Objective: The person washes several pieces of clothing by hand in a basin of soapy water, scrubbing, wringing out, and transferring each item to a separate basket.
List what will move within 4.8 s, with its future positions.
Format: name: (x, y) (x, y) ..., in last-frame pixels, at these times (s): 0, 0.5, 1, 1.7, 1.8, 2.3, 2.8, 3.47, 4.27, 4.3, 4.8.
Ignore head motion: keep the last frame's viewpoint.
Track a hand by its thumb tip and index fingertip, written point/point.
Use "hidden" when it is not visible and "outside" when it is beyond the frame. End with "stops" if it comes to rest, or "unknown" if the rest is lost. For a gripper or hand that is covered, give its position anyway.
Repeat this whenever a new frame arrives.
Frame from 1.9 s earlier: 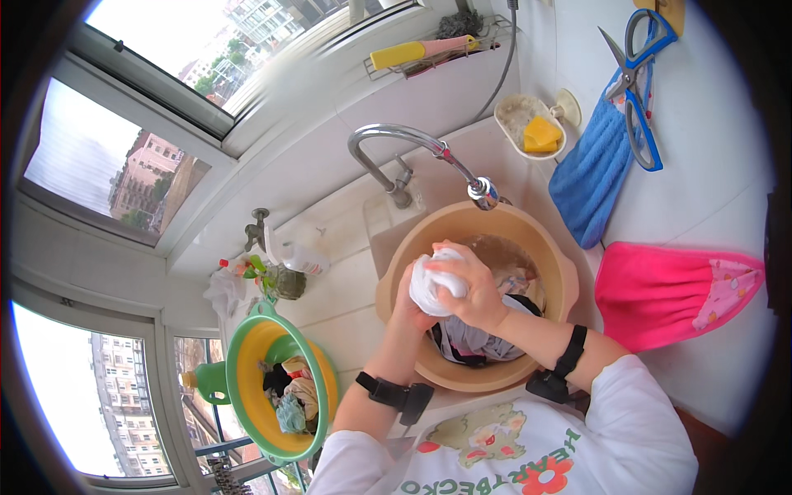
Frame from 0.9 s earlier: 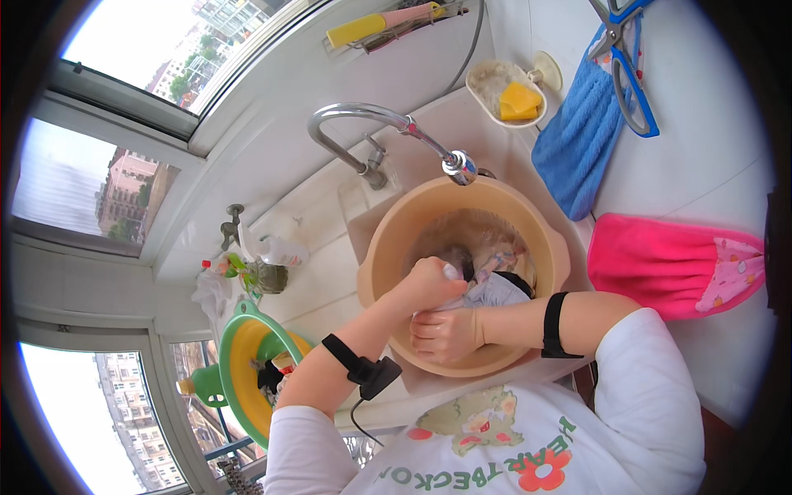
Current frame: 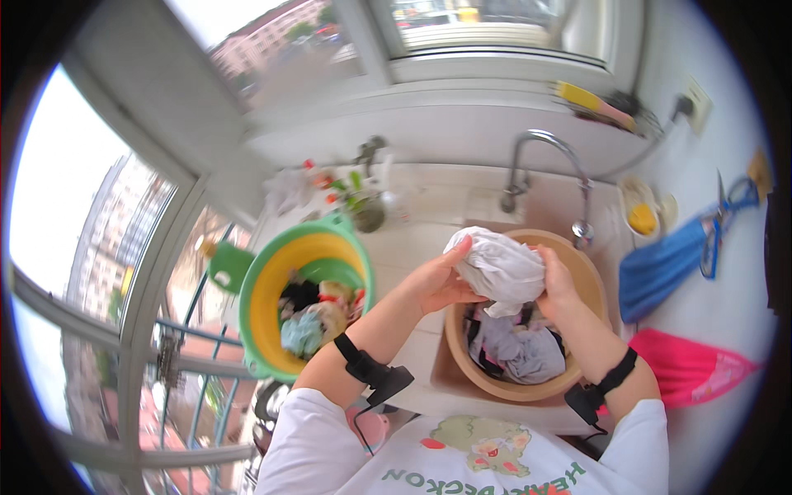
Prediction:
white garment: (497, 267) (315, 298) (325, 276) stops
light grey garment with black waistband: (520, 350) (520, 350) (520, 350) (516, 351) (522, 344) (538, 275) (529, 267) (541, 263) (530, 256) (528, 259) (516, 290)
left hand: (464, 237)/(485, 248) (286, 335)/(283, 314) (416, 304)/(419, 288) (485, 349)/(499, 336) (492, 337)/(503, 323) (518, 299)/(519, 245) (525, 269)/(527, 260) (513, 306)/(536, 277) (514, 294)/(504, 267) (512, 298)/(502, 269) (504, 329)/(509, 304)
right hand: (538, 250)/(525, 247) (341, 304)/(332, 298) (471, 262)/(466, 258) (542, 364)/(534, 333) (542, 357)/(537, 328) (543, 282)/(542, 260) (529, 300)/(546, 244) (531, 257)/(529, 252) (538, 256)/(549, 233) (537, 261)/(549, 238) (524, 317)/(522, 291)

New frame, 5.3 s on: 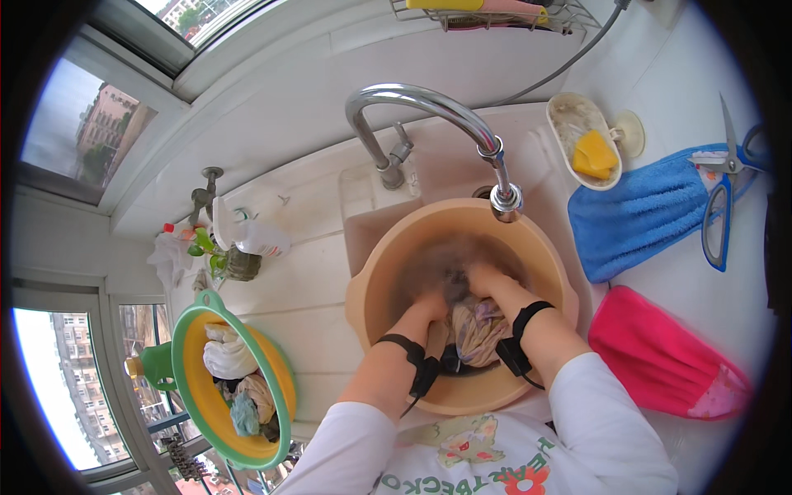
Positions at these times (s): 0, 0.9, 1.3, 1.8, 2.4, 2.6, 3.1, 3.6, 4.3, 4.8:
light grey garment with black waistband: (450, 277) (461, 239) (417, 287) (433, 295) (436, 277) (452, 278) (460, 273) (394, 257) (417, 291) (435, 293)
left hand: (439, 301)/(441, 280) (401, 262)/(444, 254) (417, 266)/(433, 246) (423, 270)/(440, 259) (452, 302)/(430, 265) (454, 304)/(441, 272) (438, 270)/(444, 275) (405, 274)/(433, 269) (387, 275)/(415, 244) (405, 273)/(435, 265)
right hand: (474, 285)/(466, 269) (466, 296)/(441, 233) (446, 339)/(425, 305) (438, 292)/(445, 258) (474, 278)/(460, 254) (482, 283)/(479, 262) (465, 272)/(464, 260) (411, 357)/(387, 314) (414, 357)/(407, 315) (433, 296)/(439, 258)

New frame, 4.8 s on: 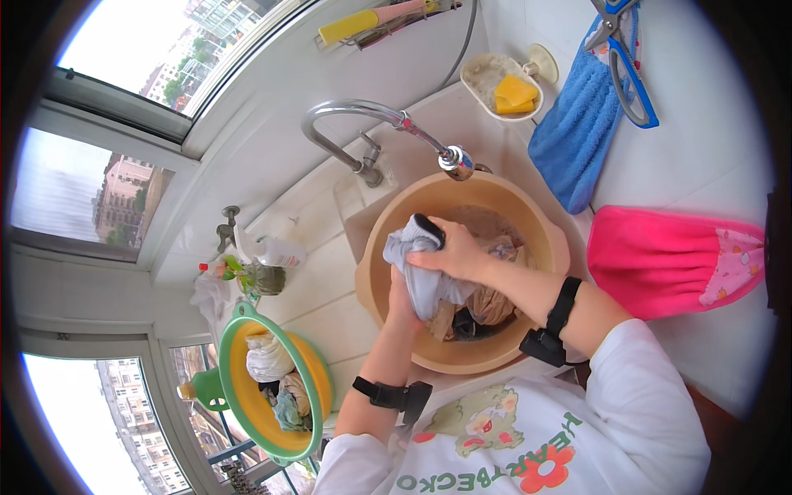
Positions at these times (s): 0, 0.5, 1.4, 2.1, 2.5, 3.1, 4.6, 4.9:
light grey garment with black waistband: (422, 264) (443, 247) (459, 249) (377, 263) (399, 265) (414, 276) (444, 245) (396, 249)
left hand: (393, 254)/(422, 243) (428, 275)/(393, 256) (427, 244)/(436, 249) (391, 260)/(412, 241) (379, 255)/(403, 232) (405, 269)/(428, 254) (459, 278)/(425, 237) (436, 261)/(423, 239)
right hand: (412, 262)/(415, 232) (469, 228)/(464, 197) (458, 227)/(452, 215) (349, 253)/(324, 226) (417, 326)/(375, 310) (404, 264)/(404, 231) (445, 236)/(434, 222) (390, 247)/(369, 231)

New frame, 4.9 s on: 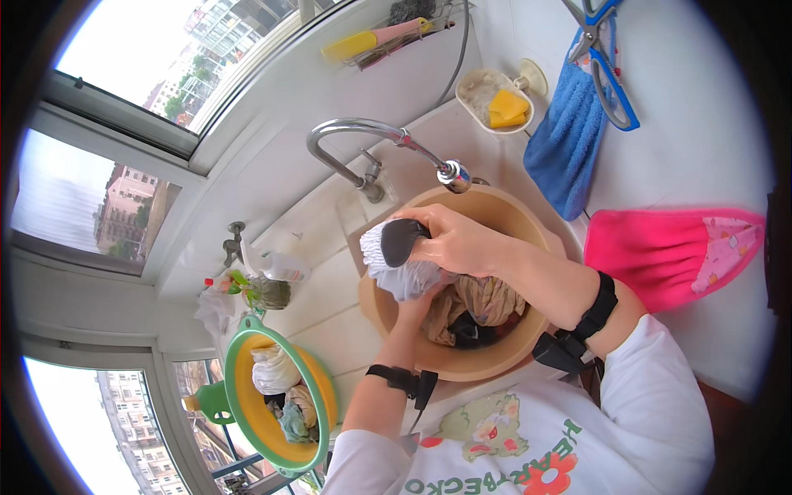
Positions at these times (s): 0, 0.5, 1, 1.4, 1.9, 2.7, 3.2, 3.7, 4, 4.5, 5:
light grey garment with black waistband: (400, 260) (426, 265) (435, 268) (426, 275) (444, 287) (435, 268) (420, 308) (434, 301) (440, 309) (423, 304) (300, 339)
left hand: (439, 272)/(425, 252) (405, 260)/(387, 242) (404, 265)/(417, 250) (391, 273)/(392, 260) (442, 285)/(458, 290) (385, 284)/(424, 260) (408, 259)/(419, 271) (445, 256)/(437, 273) (456, 265)/(442, 283) (402, 260)/(410, 272) (259, 357)/(262, 336)
right hand: (395, 257)/(375, 241) (468, 231)/(458, 260) (479, 217)/(446, 223) (448, 242)/(433, 241) (439, 249)/(426, 255) (464, 227)/(452, 228) (422, 326)/(411, 312) (437, 364)/(428, 362) (432, 360)/(426, 354) (437, 344)/(430, 344) (298, 286)/(306, 286)

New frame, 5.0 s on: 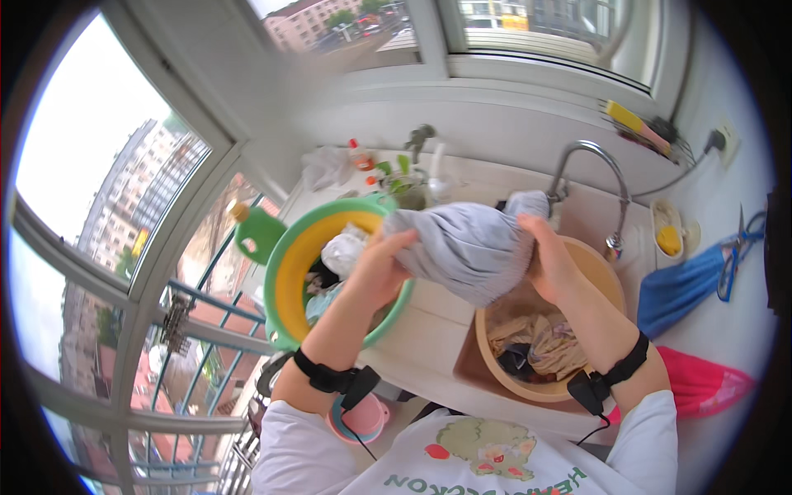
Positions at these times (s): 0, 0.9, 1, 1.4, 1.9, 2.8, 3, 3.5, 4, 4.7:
light grey garment with black waistband: (467, 249) (350, 301) stops
beige garment with pastel print: (544, 343) (544, 343) (544, 343) (534, 347) (562, 291) (540, 304) (534, 310) (552, 297) (585, 271) (541, 281)
left hand: (410, 231)/(416, 219) (491, 310)/(490, 305) (511, 313)/(509, 309) (509, 318)/(510, 316) (527, 316)/(529, 288) (526, 322)/(525, 297) (525, 326)/(519, 304) (531, 281)/(527, 286) (540, 262)/(564, 273) (537, 267)/(554, 267)
right hand: (522, 214)/(503, 220) (548, 298)/(549, 287) (559, 323)/(562, 312) (561, 352)/(559, 332) (584, 273)/(577, 268) (544, 324)/(548, 289) (541, 329)/(544, 300) (563, 289)/(558, 282) (615, 238)/(614, 212) (528, 288)/(546, 254)

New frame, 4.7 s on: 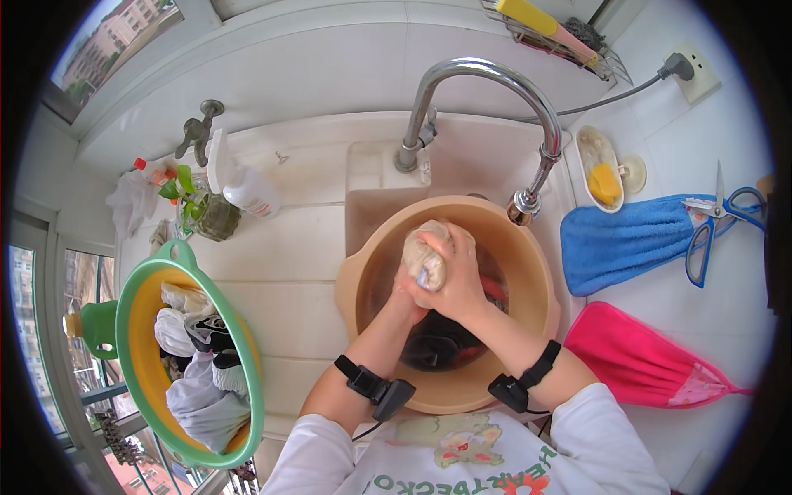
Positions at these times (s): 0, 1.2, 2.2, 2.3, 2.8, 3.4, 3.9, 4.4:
beige garment with pastel print: (426, 255) (440, 272) (418, 263) (418, 262) (439, 259) (432, 276) (436, 275) (444, 280)
left hand: (415, 245)/(439, 235) (419, 264)/(395, 260) (420, 244)/(444, 237) (420, 244)/(444, 236) (424, 253)/(433, 256) (423, 309)/(401, 261) (414, 268)/(393, 258) (413, 237)/(455, 244)
right hand: (411, 285)/(424, 235) (455, 271)/(456, 252) (409, 310)/(406, 266) (404, 310)/(404, 265) (446, 242)/(450, 236) (447, 298)/(449, 256) (463, 285)/(459, 270) (466, 300)/(455, 281)

